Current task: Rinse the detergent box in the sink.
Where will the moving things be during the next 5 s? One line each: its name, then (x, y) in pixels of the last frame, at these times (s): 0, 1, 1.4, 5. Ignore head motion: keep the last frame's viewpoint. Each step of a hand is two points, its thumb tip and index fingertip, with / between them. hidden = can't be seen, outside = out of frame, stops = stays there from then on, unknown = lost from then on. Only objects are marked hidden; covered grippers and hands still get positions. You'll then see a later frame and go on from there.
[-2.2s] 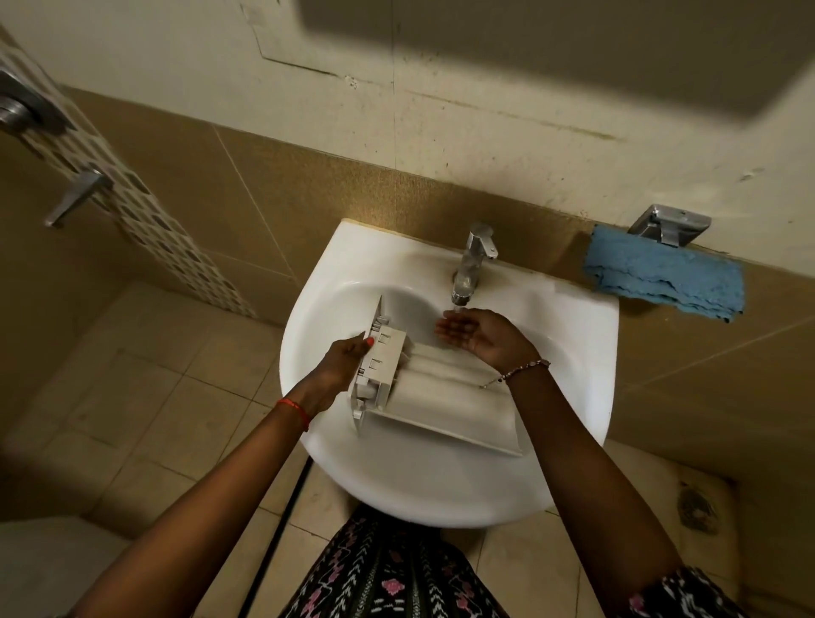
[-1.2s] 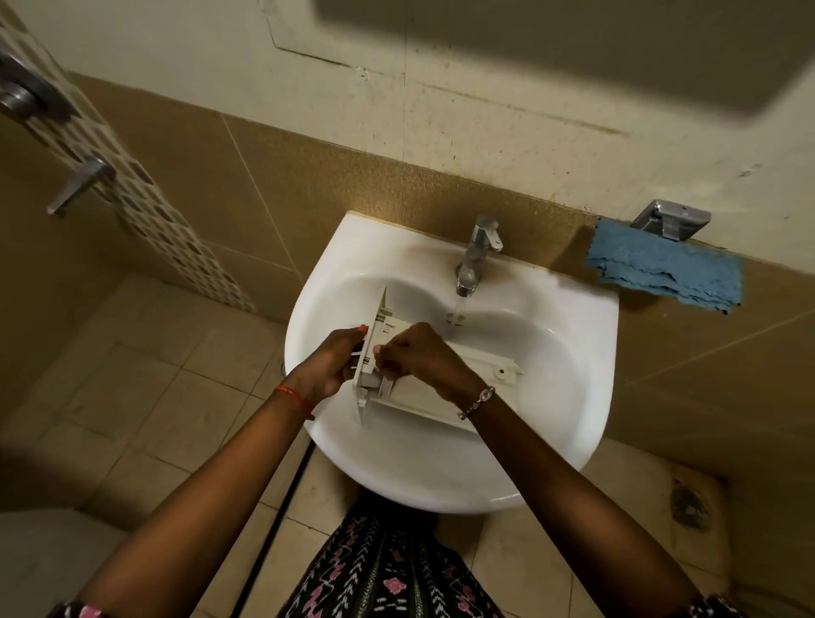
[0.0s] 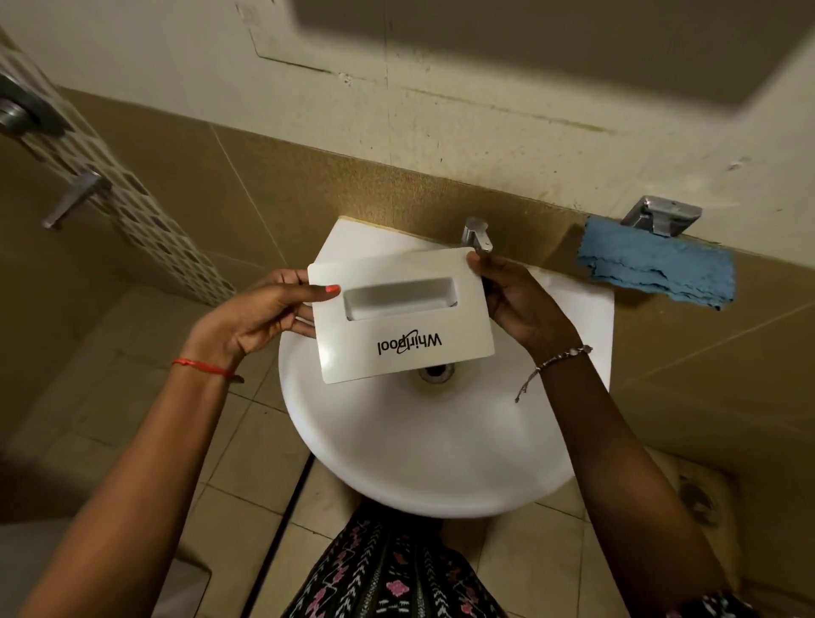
left hand: (343, 304)/(354, 295) (333, 248)/(342, 260) (330, 250)/(348, 268) (362, 249)/(370, 271)
right hand: (470, 255)/(458, 254) (448, 318)/(443, 313) (525, 284)/(529, 273) (504, 272)/(517, 268)

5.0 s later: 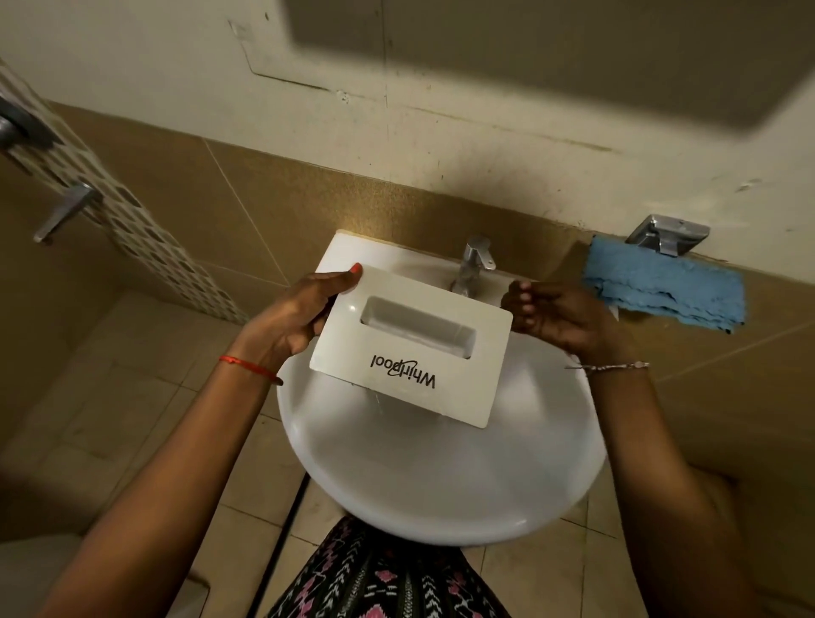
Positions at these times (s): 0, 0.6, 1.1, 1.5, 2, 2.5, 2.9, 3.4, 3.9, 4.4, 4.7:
white Whirlpool detergent drawer: (411, 347) (413, 348) (400, 353) (399, 355) (414, 361) (413, 361) (418, 361) (421, 360) (439, 365) (439, 359) (440, 351)
left hand: (361, 272)/(370, 294) (366, 270)/(373, 296) (358, 272)/(363, 297) (357, 277)/(366, 301) (382, 278)/(385, 303) (373, 281)/(379, 306) (373, 278)/(374, 304) (375, 277)/(381, 301) (384, 296)/(382, 314) (378, 326)/(386, 300) (385, 340)/(397, 280)
right hand: (510, 300)/(522, 293) (516, 264)/(498, 284) (468, 307)/(458, 299) (461, 328)/(466, 322) (460, 265)/(448, 288) (492, 257)/(493, 268) (486, 270)/(488, 269) (507, 280)/(499, 302) (519, 347)/(514, 338) (520, 357)/(521, 332) (531, 341)/(539, 322)

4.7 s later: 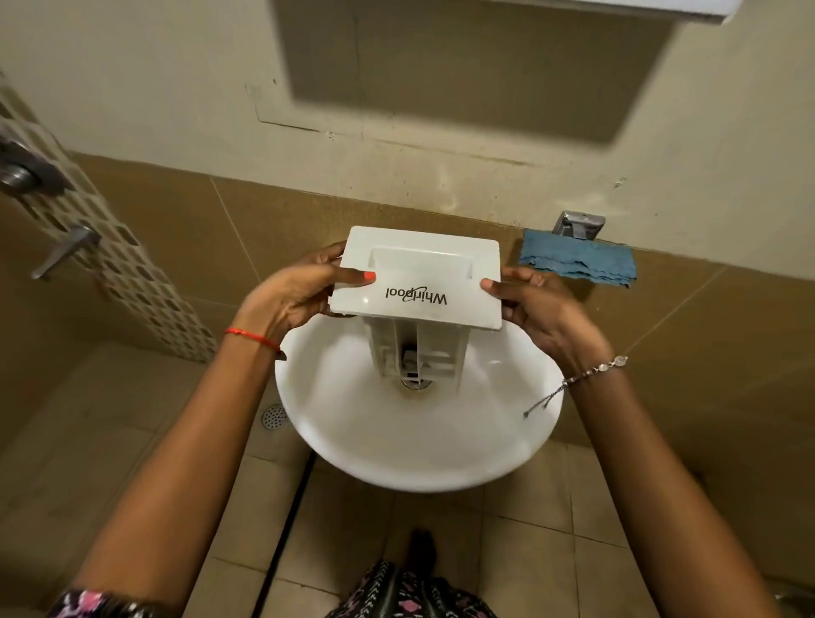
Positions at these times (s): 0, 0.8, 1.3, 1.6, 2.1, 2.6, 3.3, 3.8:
white Whirlpool detergent drawer: (415, 299) (399, 286) (406, 304) (409, 290) (410, 288) (409, 300) (401, 331) (379, 347)
left hand: (375, 286)/(379, 253) (348, 253)/(351, 228) (350, 268)/(354, 250) (355, 258)/(355, 241) (354, 268)/(354, 246) (353, 300)/(352, 266) (337, 340)/(341, 296) (302, 366)/(299, 310)
right hand: (480, 285)/(484, 271) (476, 263)/(472, 251) (473, 281)/(471, 276) (469, 276)/(472, 260) (470, 286)/(472, 266) (469, 317)/(473, 290) (466, 356)/(469, 321) (449, 378)/(459, 334)

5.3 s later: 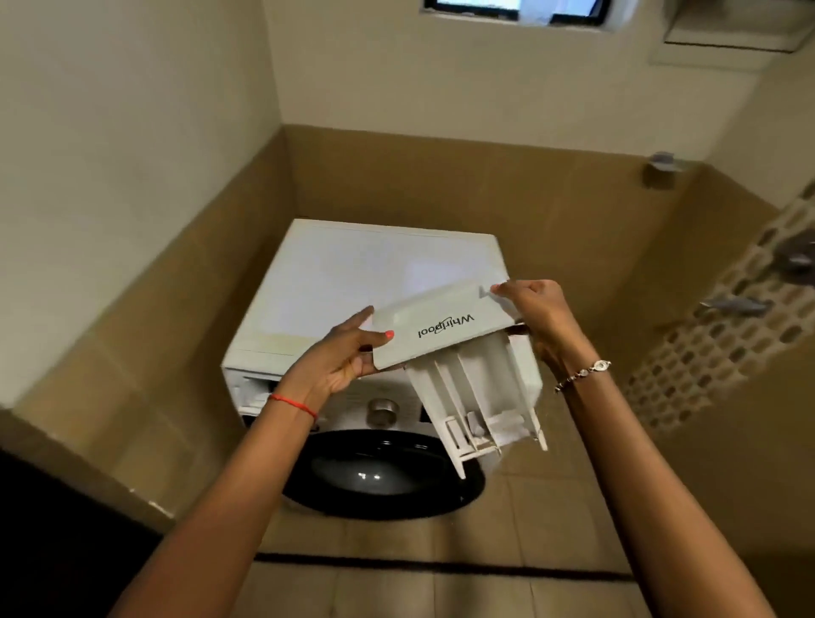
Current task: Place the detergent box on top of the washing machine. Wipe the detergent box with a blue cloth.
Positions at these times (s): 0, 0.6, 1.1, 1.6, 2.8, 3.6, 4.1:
white Whirlpool detergent drawer: (461, 367) (341, 316) (330, 313) (328, 306) stops
left hand: (392, 338)/(375, 311) (289, 322)/(293, 323) (286, 282)/(280, 302) (279, 275)/(263, 299) (302, 286)/(270, 273) (512, 371)/(505, 343) outside
right hand: (493, 291)/(487, 295) (313, 255)/(329, 259) (294, 250)/(308, 250) (294, 242)/(302, 263) (419, 315)/(422, 309) (583, 423)/(591, 412) outside

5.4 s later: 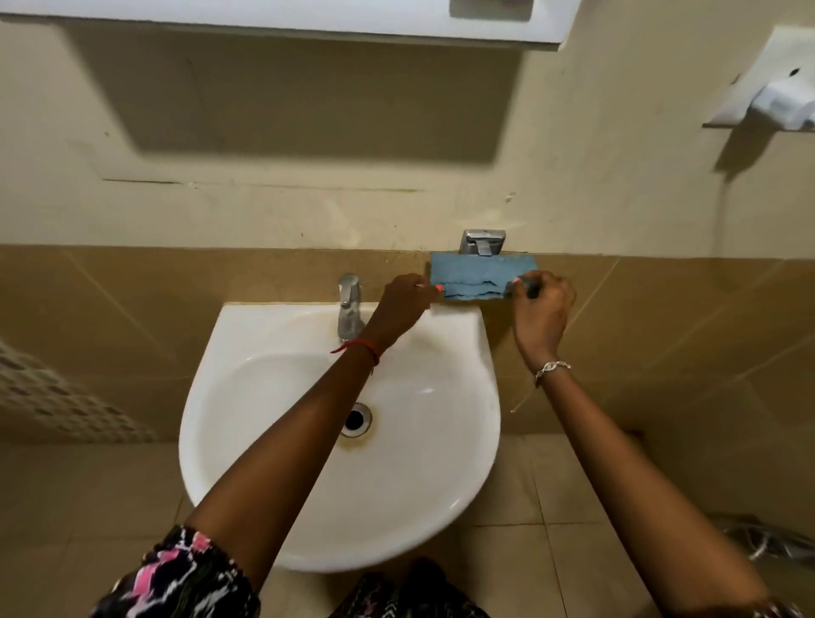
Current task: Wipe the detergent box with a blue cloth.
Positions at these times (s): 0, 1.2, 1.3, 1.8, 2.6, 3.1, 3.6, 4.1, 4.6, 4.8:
blue cloth: (483, 275) (301, 425) (216, 525) hidden hidden hidden hidden hidden hidden hidden
left hand: (440, 287)/(436, 295) (223, 396)/(230, 390) (162, 454)/(171, 448) outside unknown
right hand: (514, 281)/(522, 279) (330, 352)/(306, 349) (269, 407)/(245, 397) outside unknown

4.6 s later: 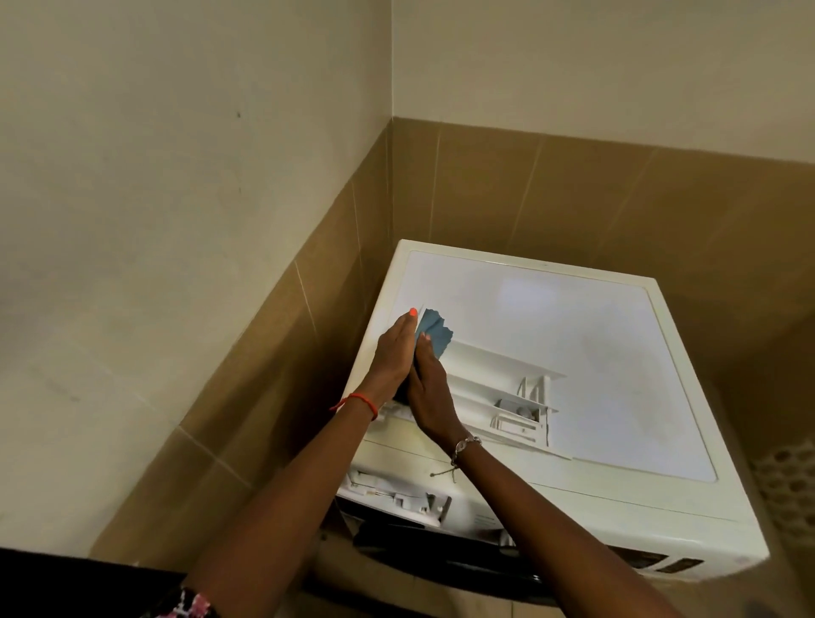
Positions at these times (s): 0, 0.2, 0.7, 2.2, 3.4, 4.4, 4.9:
blue cloth: (430, 339) (430, 344) (426, 359) (432, 349) (516, 382) (505, 375) (434, 369)
left hand: (414, 310)/(420, 317) (417, 313)/(418, 315) (418, 330)/(413, 323) stops
right hand: (402, 353)/(414, 337) (394, 373)/(404, 348) (382, 408)/(405, 355) (422, 350)/(431, 320) (524, 364)/(510, 356) (511, 359)/(502, 342) (438, 375)/(434, 363)

